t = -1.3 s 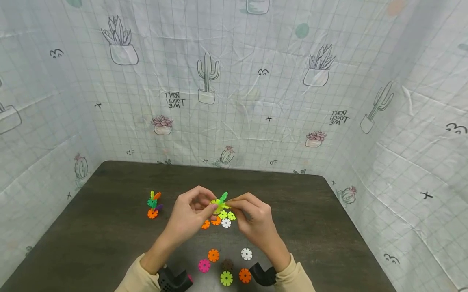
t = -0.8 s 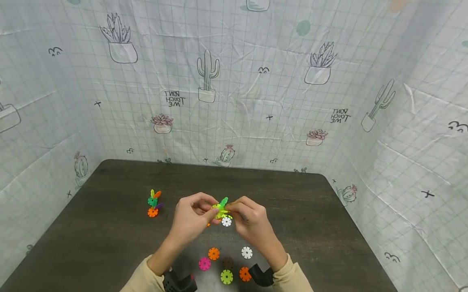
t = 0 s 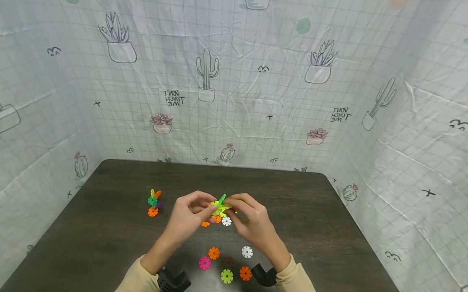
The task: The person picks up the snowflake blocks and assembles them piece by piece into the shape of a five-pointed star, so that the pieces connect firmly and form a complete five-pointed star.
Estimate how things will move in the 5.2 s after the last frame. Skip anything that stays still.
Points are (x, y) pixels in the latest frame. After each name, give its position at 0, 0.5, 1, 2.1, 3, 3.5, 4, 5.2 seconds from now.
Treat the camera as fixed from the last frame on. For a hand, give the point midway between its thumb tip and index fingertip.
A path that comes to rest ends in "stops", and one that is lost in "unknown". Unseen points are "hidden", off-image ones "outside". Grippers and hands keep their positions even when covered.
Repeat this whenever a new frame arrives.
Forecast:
lime and green snowflake block assembly: (218, 206) (190, 205) (170, 217) hidden (163, 218) stops
lime snowflake block: (225, 208) (197, 205) (176, 217) hidden (170, 214) stops
pink snowflake block: (205, 263) (205, 263) (205, 263) (205, 263) (205, 264) (205, 261) (205, 207) (217, 208)
white snowflake block: (247, 252) (247, 252) (247, 252) (245, 250) (245, 251) (242, 250) (238, 210) (224, 208)
left hand: (225, 204) (199, 202) (178, 214) (187, 209) (215, 265) (216, 259) (219, 203) (229, 204)
right hand: (233, 207) (242, 212) (254, 248) (255, 248) (256, 249) (254, 246) (249, 211) (238, 207)

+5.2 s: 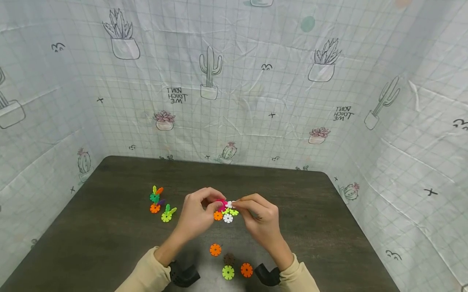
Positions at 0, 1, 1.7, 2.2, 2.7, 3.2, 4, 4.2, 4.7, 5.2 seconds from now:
pink snowflake block: (222, 204) (225, 203) (212, 198) (212, 201) (212, 201) (212, 203) (212, 203) (215, 202) (224, 197) (223, 202)
white snowflake block: (230, 204) (231, 202) (221, 195) (221, 197) (220, 198) (220, 200) (221, 201) (223, 198) (228, 187) (229, 194)
orange snowflake block: (247, 270) (247, 270) (247, 270) (247, 270) (246, 269) (246, 272) (242, 253) (240, 221) (239, 196) (234, 202)
left hand: (232, 201) (235, 200) (223, 195) (222, 197) (222, 198) (223, 200) (223, 200) (225, 198) (232, 193) (232, 200)
right hand: (242, 205) (242, 202) (243, 200) (243, 225) (255, 267) (255, 270) (251, 253) (247, 224) (248, 197) (244, 203)

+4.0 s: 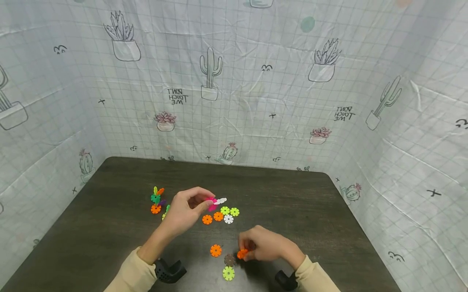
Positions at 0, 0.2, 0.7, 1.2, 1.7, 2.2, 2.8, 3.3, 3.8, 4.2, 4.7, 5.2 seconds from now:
pink snowflake block: (212, 204) (214, 202) (223, 197) (222, 202) (223, 205) (224, 203) (186, 179) (138, 208) (141, 213) stops
white snowflake block: (221, 201) (223, 198) (228, 188) (228, 195) (230, 198) (231, 196) (193, 175) (141, 200) stops
orange snowflake block: (242, 254) (240, 221) (238, 196) (233, 203) (232, 207) (233, 205) (195, 181) (145, 205) stops
left hand: (223, 201) (225, 198) (231, 194) (232, 201) (233, 204) (234, 203) (195, 180) (144, 206) (147, 206) (193, 203) (228, 250) (227, 249)
right hand: (251, 254) (248, 224) (248, 197) (244, 203) (243, 207) (243, 204) (251, 199) (250, 214) (251, 221) (245, 236) (238, 255) (239, 255)

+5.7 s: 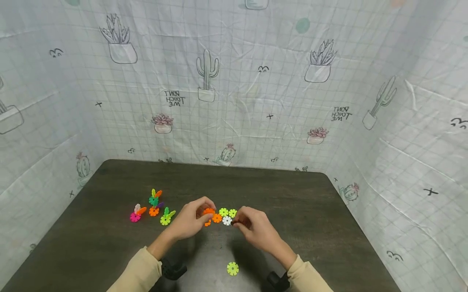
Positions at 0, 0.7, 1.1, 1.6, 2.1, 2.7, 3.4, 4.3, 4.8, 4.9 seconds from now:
orange snowflake block: (209, 214) (220, 196) (222, 201) (222, 207) (223, 210) (218, 199) (209, 191) (207, 192) stops
brown snowflake block: (235, 221) (236, 196) (233, 200) (232, 206) (232, 209) (225, 200) (220, 191) (218, 189) stops
lime snowflake block: (233, 268) (233, 268) (233, 268) (233, 268) (233, 268) (233, 268) (233, 268) (225, 263) (224, 269) (223, 265)
left hand: (223, 213) (231, 196) (233, 200) (234, 206) (234, 209) (230, 202) (224, 189) (220, 189) stops
right hand: (243, 224) (247, 199) (243, 204) (243, 207) (242, 210) (235, 203) (237, 203) (235, 264) (234, 263) (233, 260)

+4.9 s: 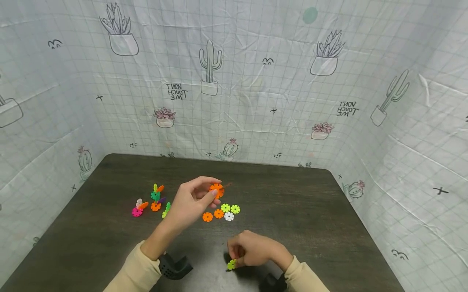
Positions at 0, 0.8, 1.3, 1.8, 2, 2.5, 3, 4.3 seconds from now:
orange snowflake block: (217, 191) (223, 190) (223, 192) (224, 195) (224, 197) (219, 197) (209, 194) (210, 192)
lime snowflake block: (232, 264) (236, 192) (235, 193) (234, 197) (234, 199) (227, 201) (219, 199) (217, 200)
left hand: (228, 187) (234, 187) (235, 189) (237, 194) (237, 196) (232, 196) (222, 192) (224, 189)
right hand: (242, 259) (250, 195) (247, 196) (246, 198) (246, 200) (238, 203) (241, 190) (246, 214)

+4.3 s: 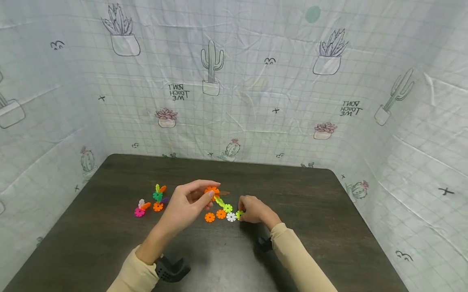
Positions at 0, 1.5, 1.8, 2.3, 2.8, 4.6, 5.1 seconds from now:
orange snowflake block: (212, 193) (216, 197) (217, 197) (217, 199) (213, 196) (185, 187) (186, 188)
brown snowflake block: (224, 193) (228, 195) (227, 196) (226, 197) (223, 193) (191, 177) (193, 177)
lime snowflake block: (219, 201) (225, 205) (225, 206) (225, 206) (222, 201) (198, 183) (198, 185)
lime snowflake block: (239, 215) (238, 194) (238, 196) (235, 197) (231, 190) (193, 167) (195, 168)
left hand: (226, 190) (230, 195) (232, 197) (231, 198) (229, 195) (200, 182) (200, 183)
right hand: (248, 214) (250, 192) (250, 194) (247, 195) (243, 186) unknown

